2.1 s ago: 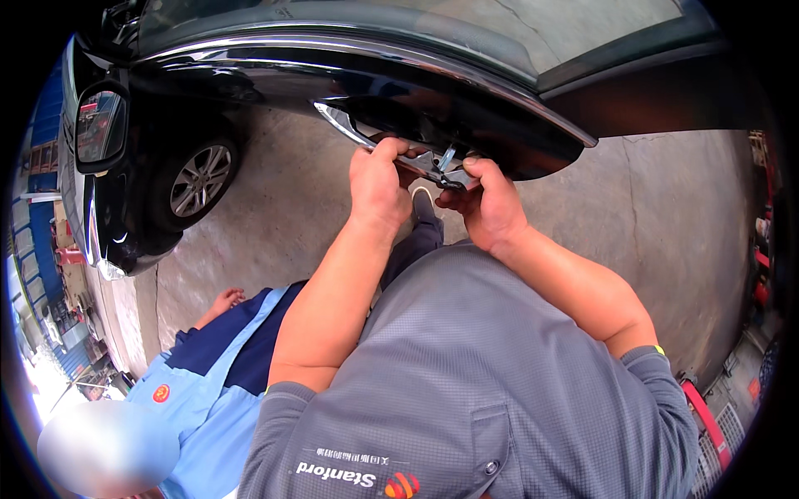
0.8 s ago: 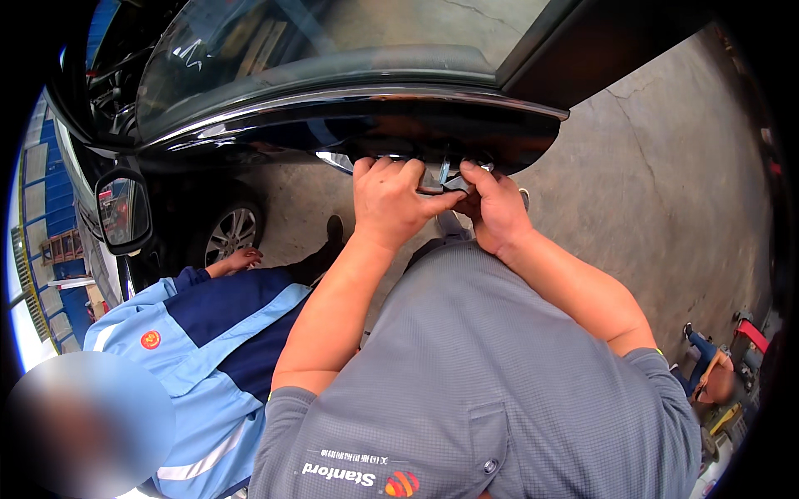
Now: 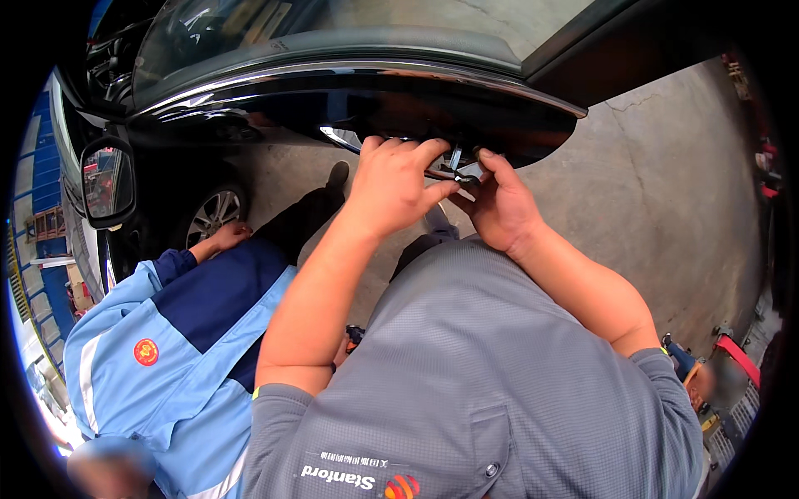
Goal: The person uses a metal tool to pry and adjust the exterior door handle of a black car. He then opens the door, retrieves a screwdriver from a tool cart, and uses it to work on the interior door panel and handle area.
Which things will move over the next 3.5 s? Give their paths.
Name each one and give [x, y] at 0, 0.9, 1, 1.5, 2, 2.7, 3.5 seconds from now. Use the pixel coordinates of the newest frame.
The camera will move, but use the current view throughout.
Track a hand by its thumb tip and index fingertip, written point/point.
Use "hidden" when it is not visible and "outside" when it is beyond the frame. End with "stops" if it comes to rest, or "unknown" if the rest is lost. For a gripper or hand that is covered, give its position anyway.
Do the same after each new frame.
black car door: [362, 81] [364, 90] [367, 89] [374, 80] [373, 80] [380, 74] [387, 74]
left hand: [451, 187]/[438, 156] [449, 189]/[439, 171] [450, 187]/[438, 172] [461, 189]/[438, 163] [454, 188]/[440, 160] [460, 193]/[443, 161] [470, 188]/[445, 167]
right hand: [485, 151]/[481, 158] [467, 165]/[461, 164] [468, 164]/[461, 164] [477, 154]/[464, 168] [478, 149]/[461, 170] [479, 151]/[459, 166] [484, 156]/[469, 173]

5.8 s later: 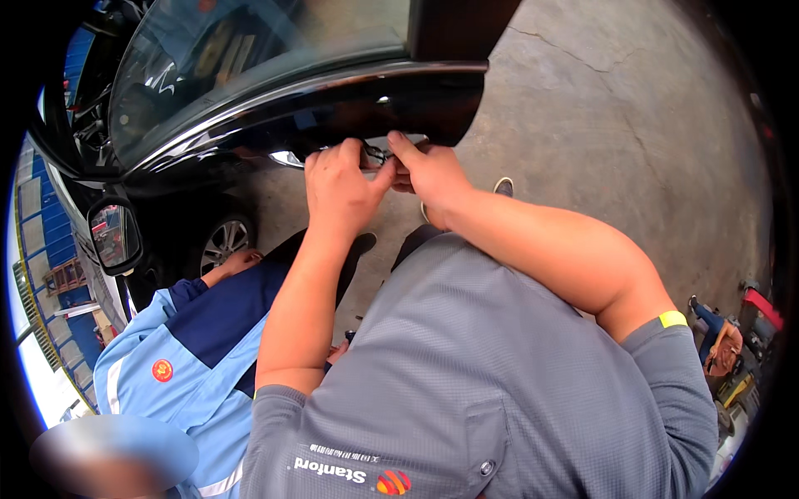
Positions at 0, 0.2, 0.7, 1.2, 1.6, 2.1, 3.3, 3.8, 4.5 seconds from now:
black car door: [297, 95] [290, 97] [298, 113] [306, 111] [305, 102] [305, 96] [303, 112] [308, 106] [312, 113]
chrome exterior door handle: [327, 162] [326, 163] [327, 178] [329, 176] [327, 167] [325, 163] [326, 181] stops
chrome handle end cap: [402, 147] [400, 146] [408, 163] [410, 162] [408, 150] [408, 144] [406, 164] [408, 165] [411, 168]
left hand: [390, 165]/[365, 164] [390, 162]/[362, 165] [393, 194]/[358, 186] [397, 182]/[365, 179] [396, 169]/[367, 166] [398, 168]/[362, 164] [394, 195]/[361, 183] [401, 184]/[370, 168] [400, 189]/[372, 172]
right hand: [393, 138]/[394, 167] [418, 161]/[436, 167] [419, 171]/[429, 128] [421, 173]/[438, 133] [412, 161]/[449, 124] [413, 154]/[453, 122] [411, 175]/[444, 139] [411, 175]/[447, 135] [417, 182]/[445, 138]

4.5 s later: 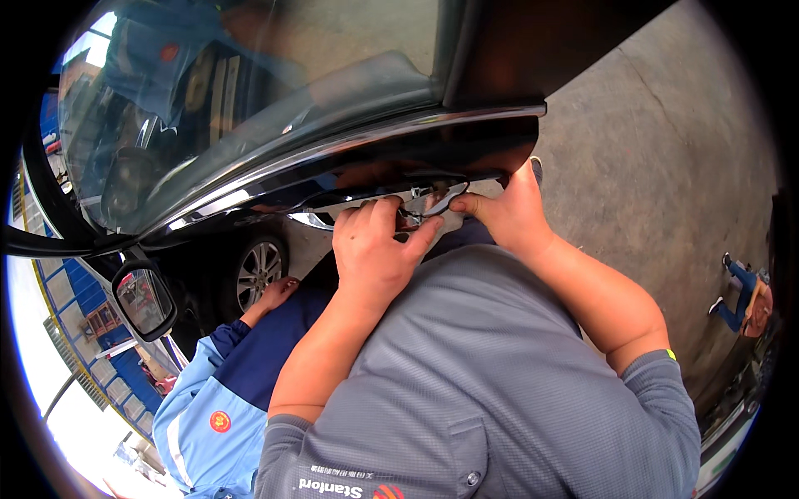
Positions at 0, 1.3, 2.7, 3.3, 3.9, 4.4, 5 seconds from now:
black car door: [318, 150] [362, 158] [449, 203] [433, 200] [381, 197] [385, 207] [444, 275]
chrome exterior door handle: [356, 225] [360, 225] [472, 283] [466, 286] [478, 286] [484, 298] [472, 277]
chrome handle end cap: [444, 197] [475, 200] [569, 268] [569, 268] [571, 260] [573, 257] [562, 264]
left hand: [435, 222]/[402, 209] [453, 237]/[422, 206] [555, 294]/[533, 265] [555, 294]/[528, 269] [554, 280]/[526, 275] [556, 274]/[523, 261] [427, 262]/[444, 245]
right hand: [452, 207]/[476, 154] [499, 204]/[523, 159] [582, 251]/[570, 267] [579, 255]/[562, 264] [581, 237]/[569, 254] [576, 249]/[567, 265] unknown

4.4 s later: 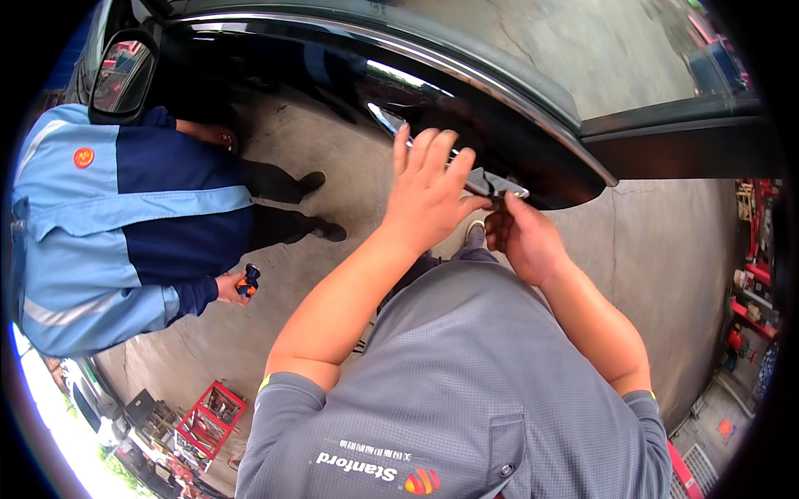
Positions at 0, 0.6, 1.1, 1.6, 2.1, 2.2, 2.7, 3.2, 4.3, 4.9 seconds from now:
black car door: [399, 56] [392, 62] [390, 72] [384, 68] [383, 77] [381, 80] [375, 77] [377, 73] [357, 81] [374, 73]
chrome exterior door handle: [424, 152] [418, 161] [422, 155] [422, 163] [440, 172] stops
chrome handle end cap: [507, 188] [495, 190] [495, 190] [495, 190] [495, 190] [495, 190] [502, 200] [500, 200] [510, 205] [531, 207]
left hand: [484, 199]/[469, 156] [388, 122]/[404, 129] [400, 123]/[409, 133] [409, 131]/[411, 141] [443, 168]/[446, 169] [449, 179]/[452, 175] [471, 176]/[458, 174] [486, 175]/[482, 178] [480, 180]/[475, 182] [467, 232]/[462, 238]
right hand: [509, 195]/[493, 210] [729, 128]/[685, 60] [737, 138]/[677, 59] [730, 138]/[674, 63] [715, 130]/[684, 94] [714, 135]/[682, 91] [701, 125]/[678, 99] [707, 128]/[682, 105] [692, 118]/[655, 76] [678, 105]/[656, 77]

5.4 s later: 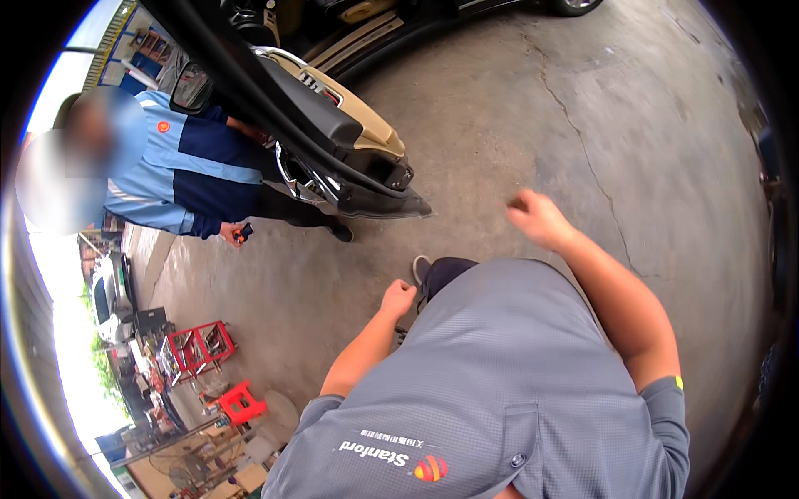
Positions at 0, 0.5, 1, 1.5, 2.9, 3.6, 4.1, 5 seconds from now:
red and black handheld device: hidden [328, 99] [328, 99] [328, 99] [328, 99] [328, 99] [334, 112] [319, 39]
left hand: [414, 288]/[408, 290] [447, 259]/[438, 261] [447, 160]/[440, 165] [441, 154]/[441, 163] [489, 82]/[495, 91] [502, 67]/[509, 73] [531, 111]/[534, 113] [346, 102]/[343, 109]
right hand: [511, 213]/[513, 205] [564, 201]/[561, 199] [610, 187]/[610, 191] [583, 72]/[585, 74] [388, 23]/[390, 25] [359, 61]/[356, 67] [338, 104]/[330, 115] [327, 36]/[330, 44]

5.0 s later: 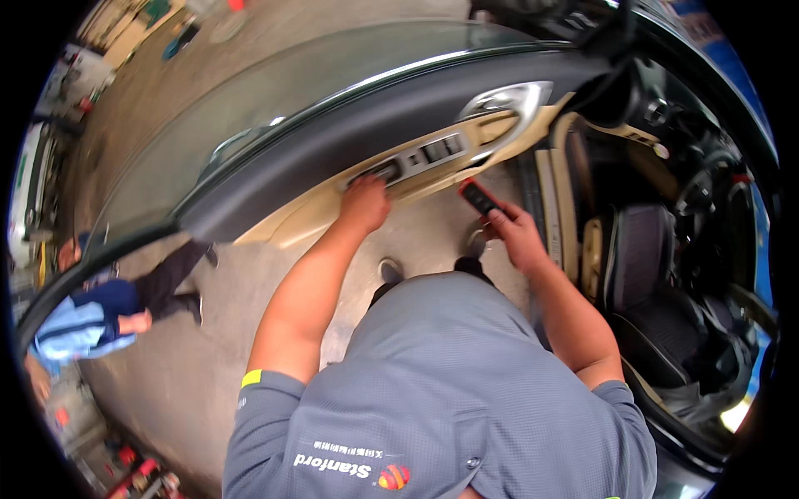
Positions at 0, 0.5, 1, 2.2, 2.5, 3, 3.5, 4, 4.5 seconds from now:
black car door: [387, 119] [402, 101] [396, 108] [387, 118] [393, 116] [398, 105] stops
red and black handheld device: [482, 201] [639, 153] hidden hidden hidden hidden hidden hidden hidden
left hand: [382, 196]/[380, 188] [384, 203]/[363, 179] [386, 207]/[365, 191] [370, 193]/[367, 187] [369, 191]/[367, 184] [389, 200]/[387, 195] [495, 217]/[491, 212] [498, 230]/[489, 229] [601, 39]/[575, 19]
right hand: [492, 212]/[483, 208] [636, 165]/[627, 166] [661, 86]/[655, 85] [485, 219]/[478, 216] [473, 229]/[468, 225] [465, 226]/[461, 217] [514, 219]/[509, 220] [608, 185]/[604, 190] [630, 66]/[633, 54]

